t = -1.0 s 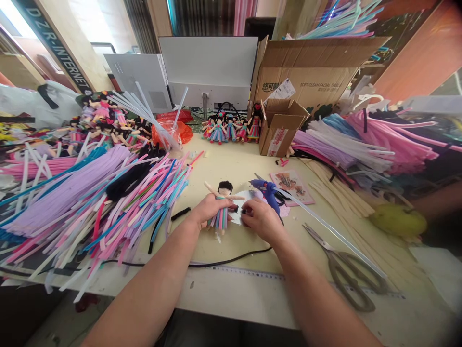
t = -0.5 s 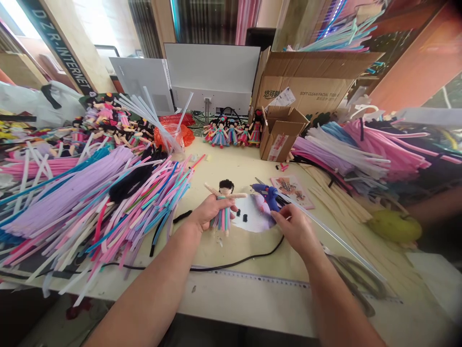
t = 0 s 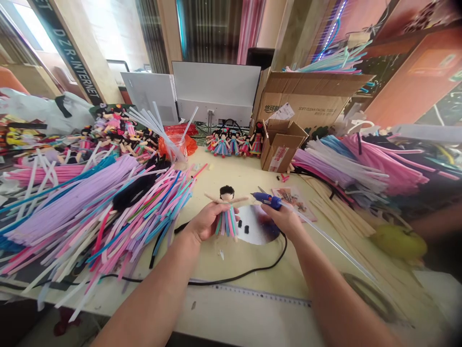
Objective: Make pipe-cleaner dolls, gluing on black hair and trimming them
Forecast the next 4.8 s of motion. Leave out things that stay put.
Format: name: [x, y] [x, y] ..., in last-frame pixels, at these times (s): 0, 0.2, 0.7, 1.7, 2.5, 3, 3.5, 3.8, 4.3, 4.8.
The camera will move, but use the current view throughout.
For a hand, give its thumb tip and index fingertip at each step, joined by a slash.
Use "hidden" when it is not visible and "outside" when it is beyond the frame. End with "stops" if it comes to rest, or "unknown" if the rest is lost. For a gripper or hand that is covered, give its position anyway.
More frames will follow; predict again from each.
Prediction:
pipe-cleaner doll with striped skirt: [227, 212] [231, 211] [232, 219] stops
blue hot glue gun: [276, 198] [278, 194] [284, 201] stops
left hand: [231, 205]/[234, 209] [232, 202]/[235, 201] [237, 203]/[242, 213] [239, 206]/[244, 216] [240, 209]/[244, 217] [240, 209]/[243, 217] [240, 210]/[243, 217] [240, 208]/[243, 216] stops

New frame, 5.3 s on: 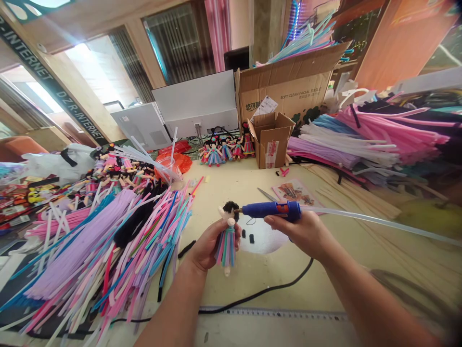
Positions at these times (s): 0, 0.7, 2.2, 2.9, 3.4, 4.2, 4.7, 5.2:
pipe-cleaner doll with striped skirt: [227, 236] [228, 237] [228, 238] [229, 238] [230, 238] [228, 237] [227, 235] [220, 227]
blue hot glue gun: [272, 209] [273, 209] [273, 207] [274, 206] [274, 208] [275, 209] [274, 208] [275, 199]
left hand: [231, 219]/[239, 228] [233, 221]/[239, 230] [233, 222]/[239, 229] [234, 222]/[240, 230] [234, 222]/[239, 230] [232, 221]/[236, 227] [231, 219]/[235, 226] [219, 211]/[225, 216]
right hand: [264, 217]/[270, 222] [265, 214]/[271, 223] [267, 211]/[276, 226] [268, 211]/[277, 225] [265, 213]/[274, 223] [264, 216]/[280, 223] [264, 213]/[278, 220] [272, 204]/[271, 205]

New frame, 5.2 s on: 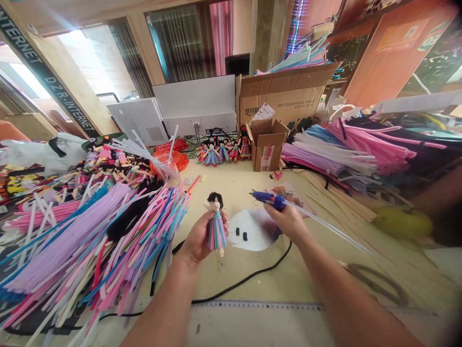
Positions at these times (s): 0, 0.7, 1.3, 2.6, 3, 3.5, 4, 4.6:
blue hot glue gun: [269, 200] [260, 202] stops
small black pipe-cleaner hair piece: [245, 236] [245, 236] [245, 235] [237, 224] stops
left hand: [217, 208]/[222, 213] [211, 207]/[217, 212] [208, 204]/[215, 210] [236, 223]/[229, 216] stops
right hand: [266, 203]/[265, 205] [263, 210]/[264, 208] [251, 239]/[244, 232] [238, 229]/[237, 225] stops

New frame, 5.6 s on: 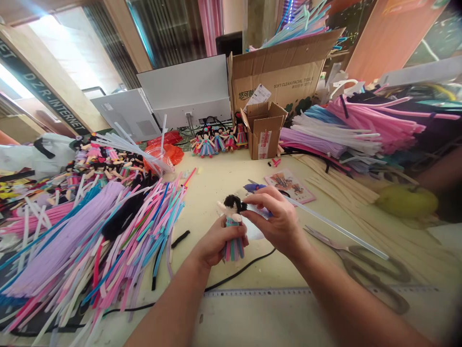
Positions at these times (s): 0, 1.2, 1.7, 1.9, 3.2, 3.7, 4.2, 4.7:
left hand: [248, 229]/[243, 229] [252, 233]/[247, 231] [253, 233]/[246, 230] [253, 234]/[246, 230] [236, 216]/[243, 216] [233, 211]/[243, 214] [229, 208]/[241, 213] [232, 213]/[242, 213]

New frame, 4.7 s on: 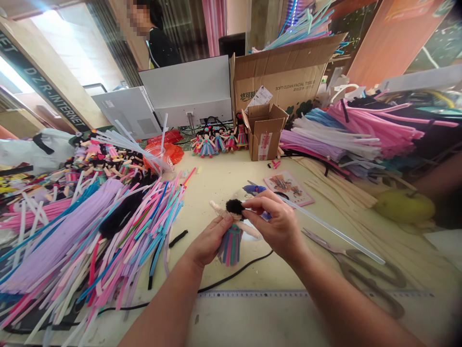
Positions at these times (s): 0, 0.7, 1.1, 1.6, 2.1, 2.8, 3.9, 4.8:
left hand: [231, 213]/[241, 214] [232, 215]/[241, 218] [227, 209]/[240, 215] [232, 213]/[242, 228] [232, 215]/[239, 223] [229, 213]/[240, 222] [231, 216]/[238, 224] [231, 217]/[238, 226]

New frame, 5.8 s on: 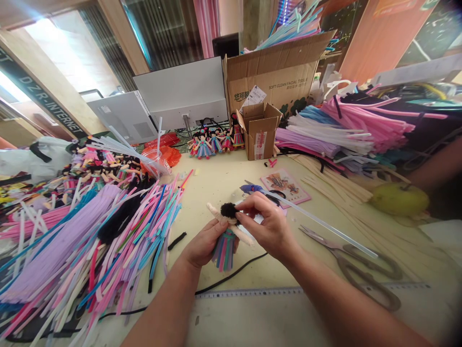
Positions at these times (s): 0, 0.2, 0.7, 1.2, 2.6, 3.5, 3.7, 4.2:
pipe-cleaner doll with striped skirt: [226, 236] [226, 236] [226, 236] [226, 235] [228, 225] [226, 227] [228, 229] [223, 218]
left hand: [228, 217]/[235, 226] [227, 217]/[234, 226] [227, 218]/[234, 226] [226, 215]/[234, 225] [240, 226]/[236, 210] [232, 219]/[236, 223] [237, 223]/[240, 227] [229, 221]/[228, 207]
right hand: [241, 213]/[238, 212] [241, 213]/[237, 211] [241, 213]/[238, 212] [241, 211]/[238, 209] [233, 214]/[234, 196] [242, 204]/[236, 196] [239, 206]/[238, 202] [233, 213]/[234, 197]

